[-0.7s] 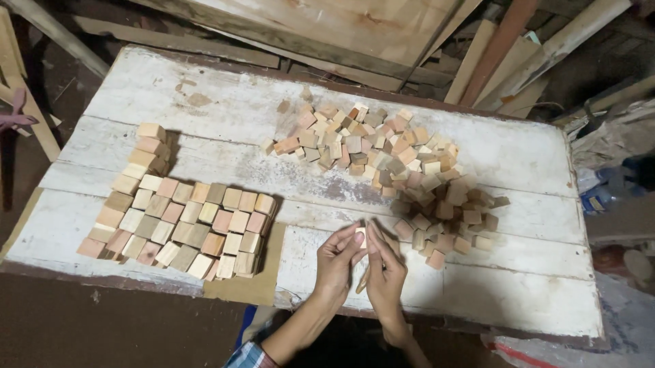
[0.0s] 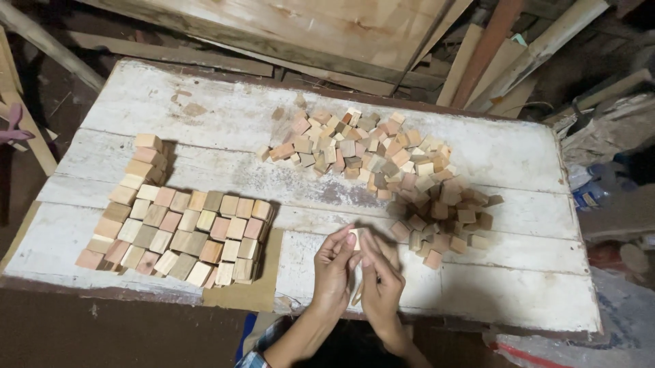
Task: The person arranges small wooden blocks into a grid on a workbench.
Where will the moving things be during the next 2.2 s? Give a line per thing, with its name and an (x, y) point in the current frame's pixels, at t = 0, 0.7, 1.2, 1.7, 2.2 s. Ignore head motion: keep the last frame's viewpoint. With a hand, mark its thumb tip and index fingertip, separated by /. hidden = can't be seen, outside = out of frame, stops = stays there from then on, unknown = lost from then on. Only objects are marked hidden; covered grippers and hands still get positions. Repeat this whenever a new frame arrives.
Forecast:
small pale wooden block: (355, 239) (356, 236) (356, 242) (360, 245) (368, 251)
folded brown sandpaper: (362, 282) (362, 288) (362, 288) (364, 284) (393, 277)
left hand: (352, 240)/(355, 227) (352, 242)/(353, 227) (352, 243)/(354, 229) (355, 246)/(356, 230) (372, 255)/(369, 236)
right hand: (362, 257)/(361, 237) (358, 265)/(357, 247) (363, 260)/(363, 240) (368, 258)/(369, 236) (402, 247)/(397, 227)

